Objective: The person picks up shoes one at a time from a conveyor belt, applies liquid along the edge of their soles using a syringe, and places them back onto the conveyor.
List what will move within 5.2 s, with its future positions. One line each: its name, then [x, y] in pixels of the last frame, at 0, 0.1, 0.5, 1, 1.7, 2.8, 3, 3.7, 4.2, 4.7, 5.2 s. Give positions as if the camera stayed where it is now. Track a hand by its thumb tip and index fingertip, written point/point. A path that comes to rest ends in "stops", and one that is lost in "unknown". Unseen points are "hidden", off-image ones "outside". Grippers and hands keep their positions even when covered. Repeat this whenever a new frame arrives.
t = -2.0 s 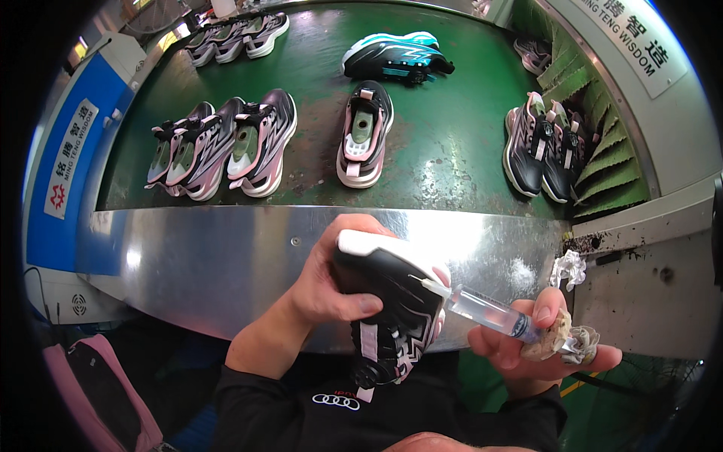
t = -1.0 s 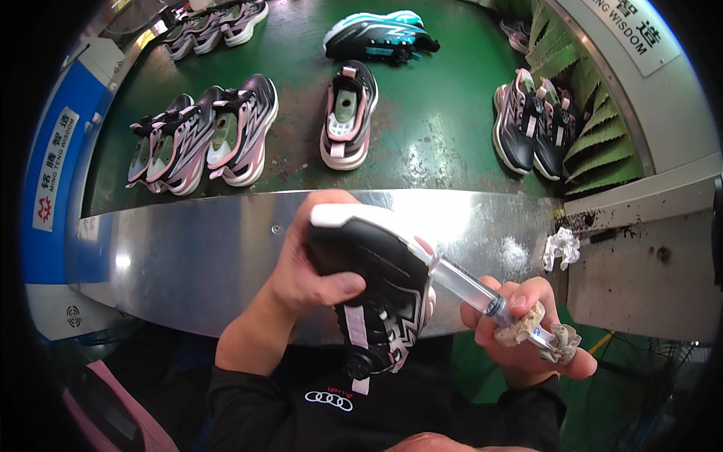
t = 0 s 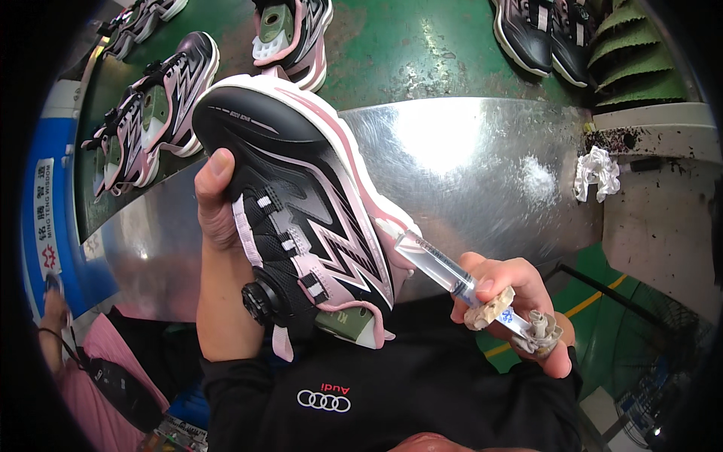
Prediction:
clear syringe with wrapped plunger: [465, 289] [467, 297] [470, 316] [473, 314] [442, 293] [446, 345] [484, 370] [522, 376] [500, 362] [491, 350] [507, 366]
black and pink sneaker: [307, 209] [305, 210] [307, 208] [298, 216] [270, 242] [328, 275] [338, 270] [374, 252] [379, 241] [381, 222] [362, 219]
left hand: [207, 154]/[262, 112] [208, 149]/[261, 113] [214, 138]/[258, 112] [204, 139]/[247, 112] [178, 247]/[190, 217] [331, 371]/[345, 306] [358, 364]/[387, 306] [442, 309]/[449, 232] [444, 285]/[463, 245] [450, 285]/[477, 247] [439, 288]/[465, 252]
right hand: [569, 385]/[473, 289] [566, 391]/[473, 298] [558, 397]/[477, 322] [546, 386]/[480, 319] [495, 381]/[447, 292] [491, 437]/[447, 351] outside/[486, 376] outside/[520, 405] [466, 428]/[485, 383] [455, 398]/[473, 373] [463, 416]/[500, 400]

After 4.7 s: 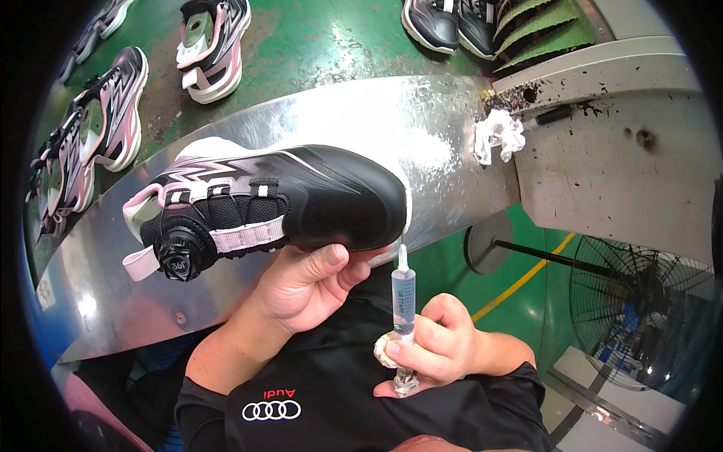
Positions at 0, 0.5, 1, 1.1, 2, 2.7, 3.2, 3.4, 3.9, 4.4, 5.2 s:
clear syringe with wrapped plunger: [404, 320] [426, 333] [417, 182] [421, 181] [413, 181] [443, 185] [439, 197] [418, 198] [323, 208] [312, 215] [346, 230]
black and pink sneaker: [271, 207] [253, 207] [254, 217] [327, 77] [395, 12] stops
black and pink sneaker: [214, 47] [214, 47] [214, 47] [214, 47] [226, 37] [236, 177] [206, 185] [180, 210] [149, 235] [141, 239] [176, 187]
left hand: [332, 249]/[359, 212] [325, 256]/[349, 219] [271, 303]/[267, 225] [320, 134]/[325, 110] [213, 57]/[198, 39] [182, 112]/[189, 108] [184, 129]/[217, 87] [171, 192]/[192, 120] [202, 245]/[182, 152] [196, 248]/[179, 152] [144, 172]/[191, 114]
right hand: [382, 378]/[387, 345] [396, 396]/[425, 369] [381, 256]/[416, 184] [379, 253]/[417, 183] [378, 251]/[412, 179] [417, 243]/[447, 176] [509, 308]/[444, 188] [579, 302]/[429, 185] [602, 281]/[327, 191] [593, 296]/[308, 203] [502, 314]/[348, 223]

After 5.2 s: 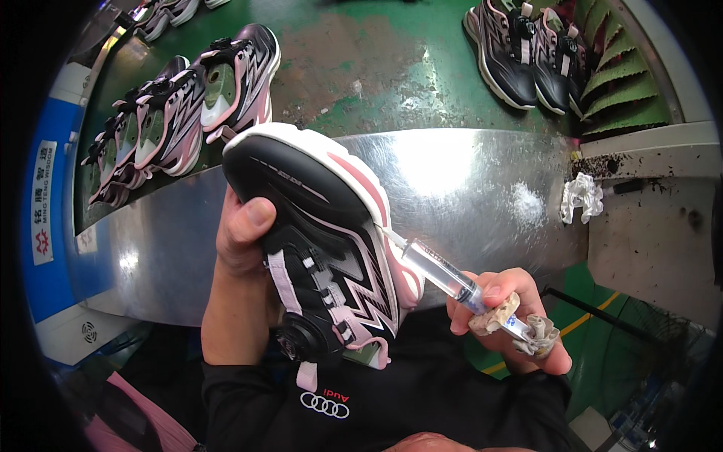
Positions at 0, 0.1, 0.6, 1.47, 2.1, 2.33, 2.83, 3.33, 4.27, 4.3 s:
clear syringe with wrapped plunger: [472, 296] [468, 302] [461, 334] [454, 336] [425, 324] [425, 330] [439, 352] [508, 397] [492, 372] [489, 370]
black and pink sneaker: [324, 243] [324, 242] [324, 238] [306, 256] [286, 282] [309, 290] [339, 287] [369, 286] [394, 257] [394, 252]
left hand: [267, 207]/[315, 141] [259, 201]/[306, 137] [241, 160]/[289, 136] [209, 170]/[243, 156] [199, 313]/[205, 283] [233, 361]/[240, 318] [331, 383]/[342, 326] [407, 361]/[427, 300] [444, 310]/[470, 280] [444, 310]/[470, 280]
right hand: [571, 377]/[481, 295] [565, 380]/[477, 299] [543, 403]/[467, 337] [518, 399]/[461, 342] [466, 401]/[430, 326] [458, 408]/[427, 333] [482, 433]/[444, 359] outside/[512, 413] [459, 430]/[477, 394] [458, 428]/[475, 393]

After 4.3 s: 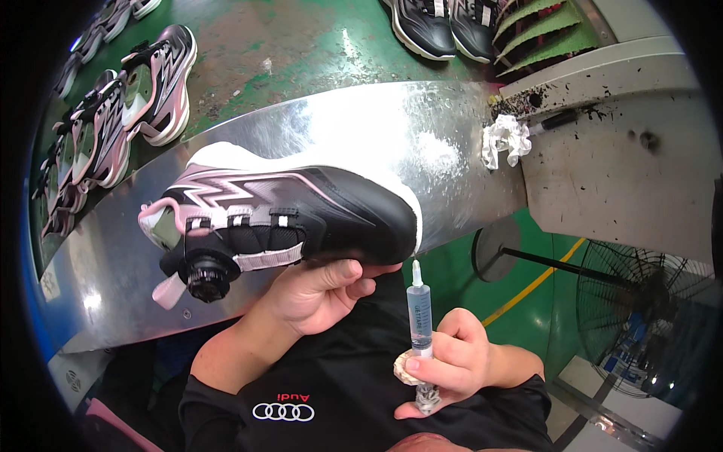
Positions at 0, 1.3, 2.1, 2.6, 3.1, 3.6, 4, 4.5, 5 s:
clear syringe with wrapped plunger: [421, 337] [431, 202] [421, 197] [444, 212] [459, 218] [458, 198] [365, 218] [315, 221] [334, 214]
black and pink sneaker: [282, 217] [236, 265] [389, 20] stops
black and pink sneaker: [158, 86] [158, 86] [162, 80] [171, 159] [247, 184] [233, 195] [190, 246] [181, 247] [179, 234]
left hand: [345, 272]/[370, 234] [243, 371]/[249, 293] [143, 140]/[116, 119] [147, 230]/[125, 182] [212, 107]/[207, 124] [194, 160]/[198, 97] [179, 250]/[174, 146] [185, 265]/[176, 157] [155, 240]/[161, 137]
right hand: [404, 407]/[406, 365] [385, 274]/[421, 204] [379, 271]/[417, 195] [410, 281]/[438, 204] [447, 292]/[457, 211] [558, 333]/[469, 178] [625, 293]/[401, 211] [615, 297]/[321, 218] [579, 307]/[349, 210]

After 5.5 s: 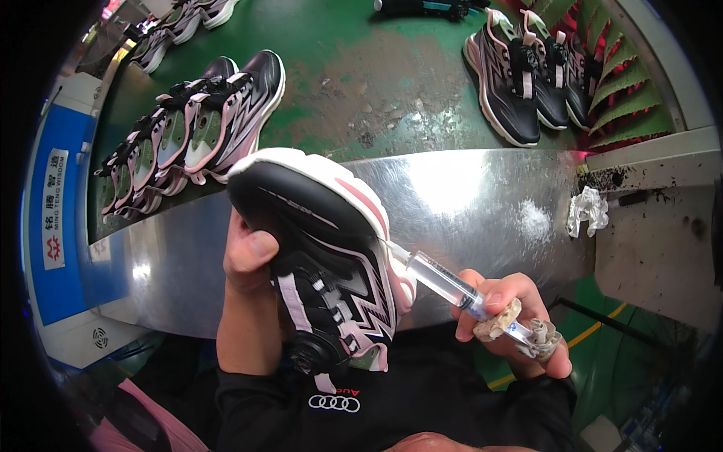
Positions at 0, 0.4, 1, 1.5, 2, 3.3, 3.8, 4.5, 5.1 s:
clear syringe with wrapped plunger: [474, 303] [456, 329] [457, 348] [442, 329] [417, 329] [505, 397] [504, 384] [479, 362] [515, 370]
black and pink sneaker: [325, 260] [317, 252] [314, 248] [286, 278] [291, 293] [360, 290] [382, 274] [382, 246] [374, 259]
left hand: [266, 241]/[307, 164] [235, 206]/[280, 158] [225, 182]/[265, 163] [195, 231]/[207, 221] [197, 321]/[210, 305] [398, 351]/[424, 316] [431, 314]/[440, 264] [437, 295]/[465, 271] [419, 323]/[452, 292]
right hand: [568, 382]/[482, 305] [540, 403]/[462, 332] [524, 409]/[462, 351] [499, 396]/[444, 329] [453, 407]/[421, 331] outside/[505, 414] outside/[499, 403] [453, 405]/[464, 377] [462, 411]/[499, 379]

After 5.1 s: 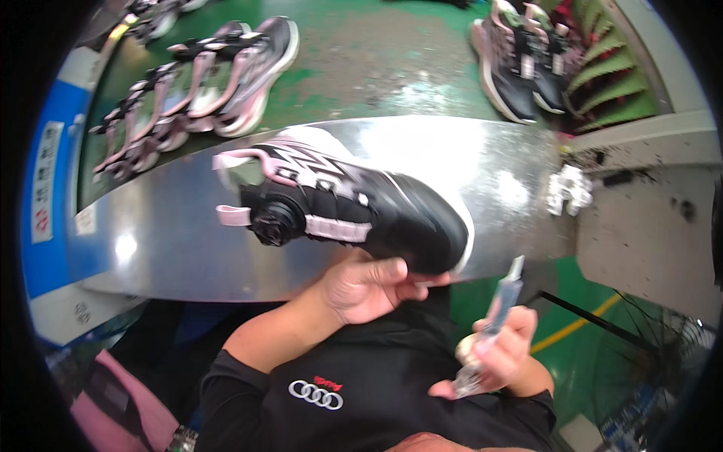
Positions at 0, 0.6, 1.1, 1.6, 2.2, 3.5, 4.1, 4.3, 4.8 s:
clear syringe with wrapped plunger: [489, 331] [475, 224] [479, 226] [486, 232] [522, 246] [437, 235] [441, 232] [438, 228] [421, 234]
black and pink sneaker: [345, 203] [427, 49] [474, 46] stops
black and pink sneaker: [249, 77] [249, 77] [253, 73] [256, 131] [334, 166] [309, 233] [299, 215] [293, 206] [285, 184]
left hand: [386, 269]/[421, 243] [412, 118]/[417, 115] [230, 127]/[207, 103] [228, 180]/[207, 125] [310, 96]/[301, 119] [304, 249]/[293, 155] [282, 219]/[280, 132] [271, 204]/[274, 127] [249, 164]/[302, 114]
right hand: [433, 378]/[471, 337] [436, 274]/[474, 220] [438, 275]/[477, 223] [448, 278]/[485, 223] [515, 296]/[527, 228] [628, 321]/[455, 232] [610, 330]/[456, 220] [588, 328]/[458, 217] [526, 337]/[430, 231]

